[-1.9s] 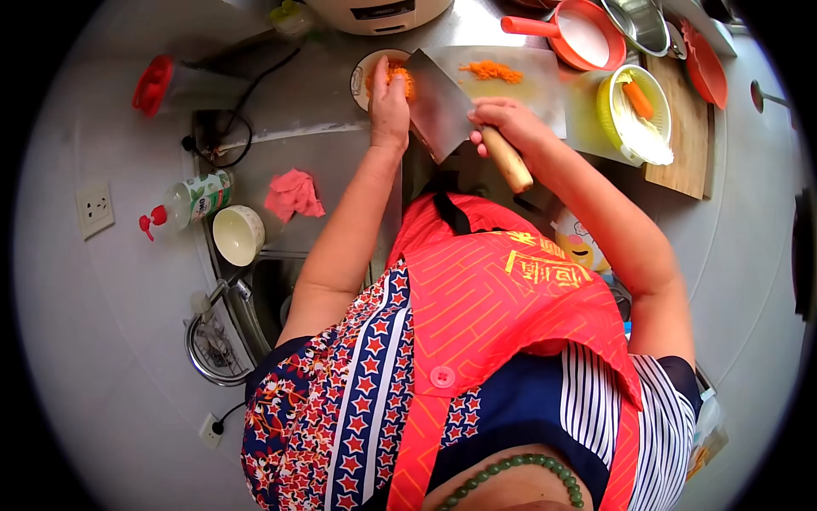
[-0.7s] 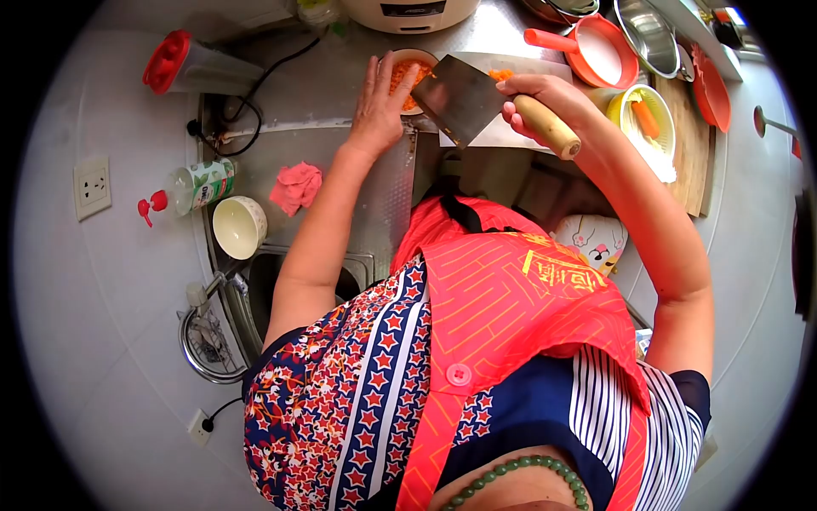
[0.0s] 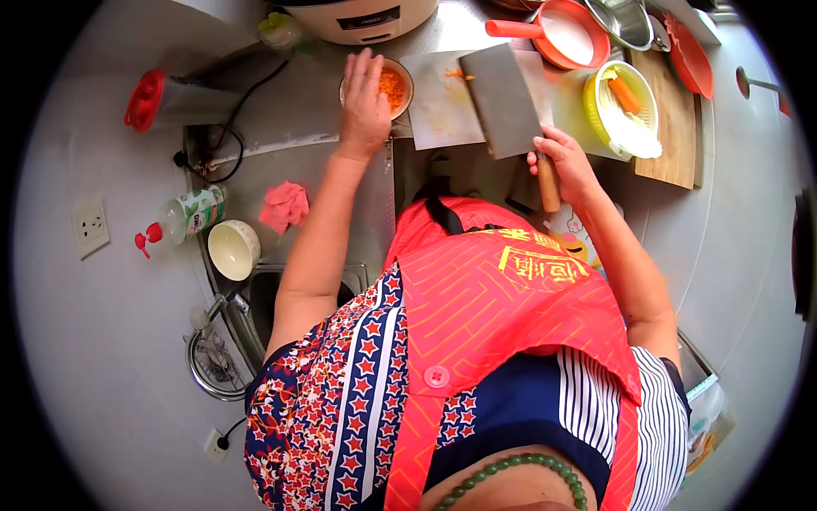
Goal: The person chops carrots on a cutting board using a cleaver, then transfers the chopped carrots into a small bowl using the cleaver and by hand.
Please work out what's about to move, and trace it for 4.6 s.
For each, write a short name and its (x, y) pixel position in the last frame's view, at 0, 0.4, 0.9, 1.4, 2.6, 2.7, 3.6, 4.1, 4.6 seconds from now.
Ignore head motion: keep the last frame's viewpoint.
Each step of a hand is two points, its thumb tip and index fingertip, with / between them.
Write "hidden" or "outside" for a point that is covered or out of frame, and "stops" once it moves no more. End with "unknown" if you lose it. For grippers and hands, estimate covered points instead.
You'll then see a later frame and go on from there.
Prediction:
cleaver with wooden handle: (508, 112) (557, 134) (556, 125) (541, 115) (481, 126) (487, 128) (423, 123) (420, 110) (421, 112)
pile of chopped carrot: (457, 74) (457, 74) (457, 74) (457, 74) hidden hidden (387, 105) (379, 95) (372, 90)
left hand: (378, 93)/(381, 57) (447, 96)/(452, 69) (450, 84)/(448, 61) (455, 89)/(454, 65) (462, 86)/(452, 65) (468, 90)/(459, 67) (369, 120)/(387, 80) (373, 119)/(401, 93) (368, 118)/(389, 80)
right hand: (535, 139)/(525, 128) (560, 159)/(557, 152) (560, 150)/(559, 144) (548, 141)/(547, 136) (489, 151)/(481, 146) (496, 156)/(487, 150) (438, 133)/(433, 136) (441, 107)/(445, 112) (448, 107)/(455, 113)

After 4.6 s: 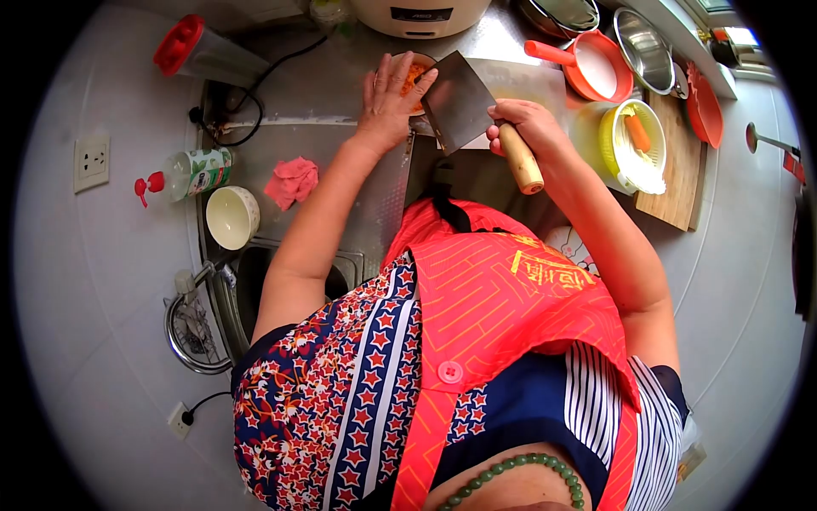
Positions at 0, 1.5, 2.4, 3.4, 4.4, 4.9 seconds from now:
cleaver with wooden handle: (466, 109) (462, 100) (438, 135) (477, 99) (472, 111) (470, 117)
left hand: (403, 105)/(433, 73) (330, 76)/(397, 80) (344, 78)/(402, 70) (330, 81)/(380, 73) (319, 76)/(365, 60) (325, 78)/(361, 57)
right hand: (492, 109)/(497, 116) (493, 118)/(480, 113) (495, 150)/(478, 147) (515, 116)/(501, 113) (518, 129)/(504, 128) (516, 133)/(502, 132)

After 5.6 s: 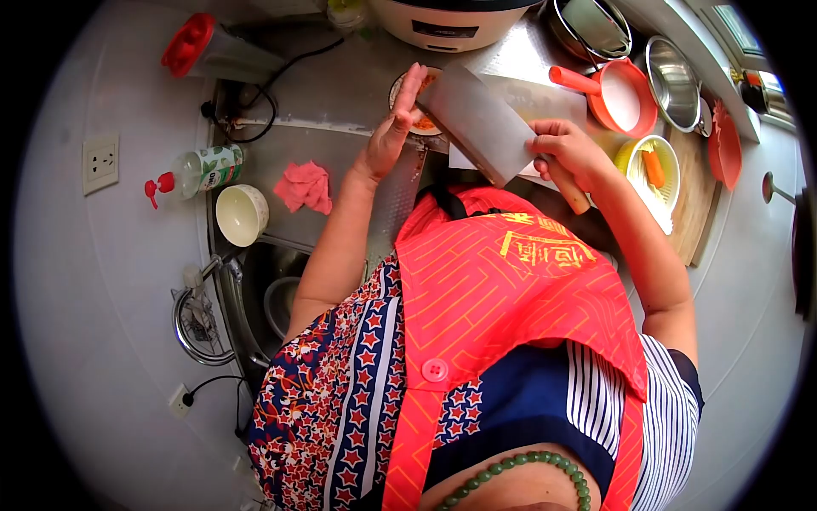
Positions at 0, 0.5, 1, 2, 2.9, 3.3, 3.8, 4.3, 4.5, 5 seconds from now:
cleaver with wooden handle: (486, 130) (478, 128) (480, 136) (476, 125) (507, 135) (509, 133) (504, 126) (504, 142) (526, 145) (555, 139)
left hand: (395, 113)/(415, 67) (335, 109)/(388, 84) (327, 112)/(376, 81) (361, 106)/(404, 99) (460, 131)/(462, 98) (431, 130)/(437, 100) (421, 133)/(459, 97) (464, 120)/(466, 112) (430, 103)/(425, 100) (399, 81)/(412, 101)
right hand: (527, 143)/(516, 143) (524, 147)/(510, 145) (528, 158)/(518, 143) (532, 155)/(516, 137) (546, 163)/(523, 144) (555, 158)/(530, 143) (540, 150)/(530, 131) (544, 162)/(529, 144) (569, 178)/(558, 159) (573, 159)/(570, 147)

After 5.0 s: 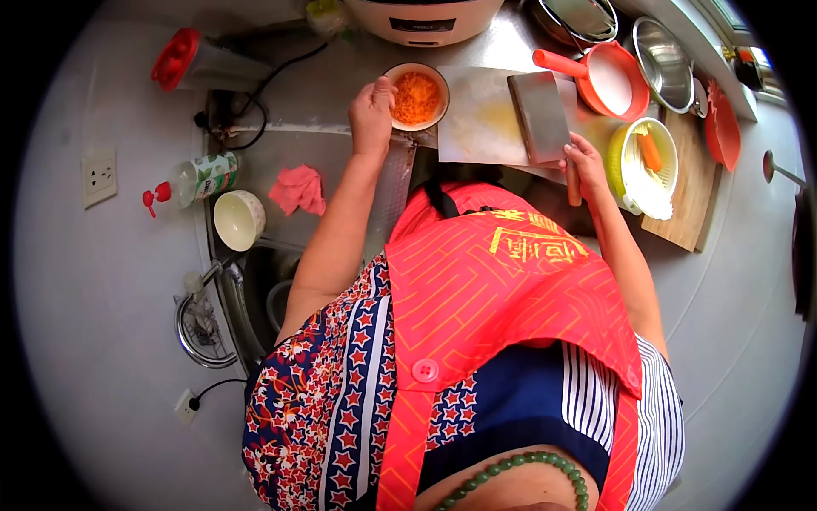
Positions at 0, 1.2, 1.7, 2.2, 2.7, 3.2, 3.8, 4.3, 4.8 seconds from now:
small bowl with dark rim: (415, 97) (415, 97) (415, 97) (415, 97) (415, 97) (452, 94) (520, 49) (524, 42) (524, 42)
left hand: (379, 78)/(395, 97) (347, 104)/(403, 88) (329, 91)/(366, 68) (337, 99)/(366, 81) (374, 107)/(365, 96) (408, 111)/(407, 98) (511, 72)/(495, 51) (503, 90)/(492, 68) (410, 80)/(413, 67)
right hand: (566, 146)/(562, 133) (413, 109)/(403, 89) (422, 155)/(376, 144) (438, 131)/(412, 90) (456, 110)/(461, 88) (481, 105)/(475, 98) (531, 74)/(532, 67) (529, 82)/(530, 78) (483, 125)/(477, 121)

